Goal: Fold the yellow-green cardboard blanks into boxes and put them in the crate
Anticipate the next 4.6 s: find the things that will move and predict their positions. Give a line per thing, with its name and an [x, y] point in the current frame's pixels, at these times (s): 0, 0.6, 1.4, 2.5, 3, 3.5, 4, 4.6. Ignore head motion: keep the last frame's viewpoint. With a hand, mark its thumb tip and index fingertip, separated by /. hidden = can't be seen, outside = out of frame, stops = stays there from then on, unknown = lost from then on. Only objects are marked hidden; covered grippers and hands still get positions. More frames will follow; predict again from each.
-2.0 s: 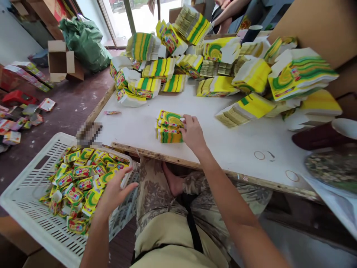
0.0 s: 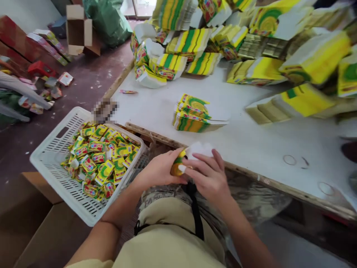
yellow-green cardboard box: [181, 163] [194, 165] [184, 162] [118, 168] [127, 170] stops
yellow-green cardboard box: [195, 105] [195, 105] [195, 105] [196, 103] [194, 107] [197, 114] [175, 125] [178, 138]
left hand: [186, 185]/[185, 149] [187, 175]/[193, 161] [179, 170]/[182, 153] [124, 166]/[118, 155] [190, 134]/[193, 99] [192, 129]/[199, 107] [178, 123]/[178, 110] [161, 136]/[181, 127]
right hand: [192, 172]/[183, 171] [195, 160]/[184, 147] [188, 171]/[186, 154] [205, 113]/[207, 102] [204, 115]/[202, 104] [205, 121]/[204, 110] [193, 133]/[201, 122] [182, 153]/[188, 147]

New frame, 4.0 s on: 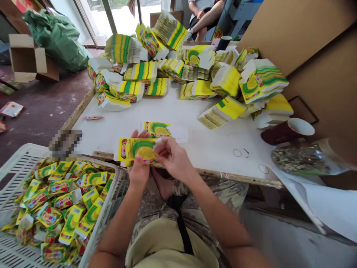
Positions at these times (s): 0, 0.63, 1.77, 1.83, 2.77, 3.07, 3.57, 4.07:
yellow-green cardboard box: [139, 150] [145, 164] [157, 169] [159, 171] [162, 178] [158, 177] [154, 180] hidden
left hand: [137, 153]/[138, 138] [122, 170]/[145, 152] [141, 167]/[140, 157] [134, 172]/[135, 153] [160, 184]/[160, 168] [157, 181]/[155, 164] [152, 187]/[152, 170] unknown
right hand: [156, 156]/[160, 144] [150, 177]/[155, 168] [168, 174]/[167, 174] [173, 172]/[171, 172] [162, 170]/[156, 161] [158, 181]/[149, 168] [161, 187]/[157, 181] [163, 142]/[164, 129]

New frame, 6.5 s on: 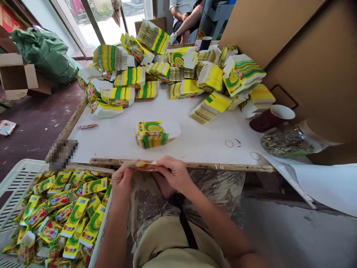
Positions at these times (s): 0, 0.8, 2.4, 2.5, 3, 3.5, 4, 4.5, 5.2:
yellow-green cardboard box: [143, 165] [159, 182] [73, 211] [71, 211] [62, 213] stops
yellow-green cardboard box: [153, 128] [153, 128] [152, 127] [151, 126] [122, 169] [131, 166] [144, 173] [154, 178] [155, 173]
left hand: [126, 169]/[132, 159] [159, 189]/[157, 171] [88, 210]/[78, 200] [101, 202]/[95, 191] [105, 176]/[125, 155] [110, 177]/[127, 156] [109, 175]/[117, 154] [156, 185]/[150, 162] [154, 183]/[148, 166]
right hand: [156, 166]/[154, 168] [154, 177]/[148, 166] [159, 133]/[158, 126] [159, 133]/[158, 125] [137, 179]/[139, 167] [137, 181]/[138, 167] [156, 170]/[151, 170] [158, 169]/[155, 156] [160, 173]/[153, 159]

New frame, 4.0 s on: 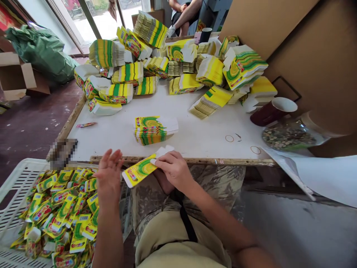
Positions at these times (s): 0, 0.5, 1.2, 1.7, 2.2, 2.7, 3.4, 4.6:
yellow-green cardboard box: [143, 169] [153, 174] [154, 169] [149, 173] [133, 170] [139, 165] [145, 166] hidden
left hand: [108, 171]/[115, 151] [155, 181]/[149, 159] [154, 179]/[147, 163] [150, 180]/[147, 164] [139, 178]/[131, 162] [136, 175]/[123, 162] [138, 171]/[133, 171] unknown
right hand: [155, 166]/[150, 166] [156, 165]/[154, 152] [159, 169]/[152, 155] [156, 178]/[151, 172] [141, 174]/[134, 157] [149, 170]/[145, 153] [154, 165]/[153, 148] [158, 129]/[156, 119]

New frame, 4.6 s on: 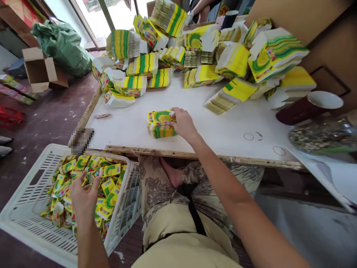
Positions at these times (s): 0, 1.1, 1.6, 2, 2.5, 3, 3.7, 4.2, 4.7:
yellow-green cardboard box: [164, 117] [148, 160] [160, 168] [161, 170] [155, 159] [156, 160] [147, 159] [103, 170] hidden
right hand: [171, 122]/[169, 112] [161, 160]/[161, 162] [165, 164]/[169, 144] [159, 170]/[156, 151] [168, 164]/[162, 151] [167, 166]/[162, 158] [155, 164]/[153, 148] [169, 132]/[167, 120] [171, 125]/[169, 116]

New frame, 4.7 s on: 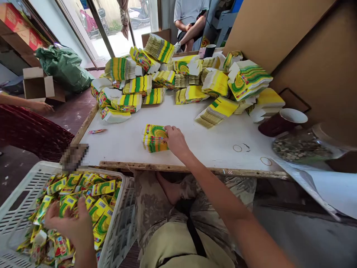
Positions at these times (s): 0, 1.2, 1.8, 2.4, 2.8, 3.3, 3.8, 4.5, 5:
yellow-green cardboard box: [158, 132] [141, 176] [135, 176] [127, 181] [139, 176] [146, 177] [149, 185] [155, 181] [156, 181]
left hand: [91, 197]/[56, 204] [139, 178]/[144, 160] [123, 178]/[136, 170] [117, 179]/[130, 175] [131, 175]/[135, 171] [143, 180]/[139, 169] [155, 195]/[146, 172] [157, 189]/[149, 171] [154, 190]/[154, 174]
right hand: [166, 138]/[163, 130] [150, 182]/[156, 169] [142, 193]/[143, 183] [138, 197]/[133, 188] [149, 185]/[144, 179] [162, 175]/[158, 175] [153, 186]/[159, 160] [160, 183]/[149, 170] [162, 189]/[157, 184]

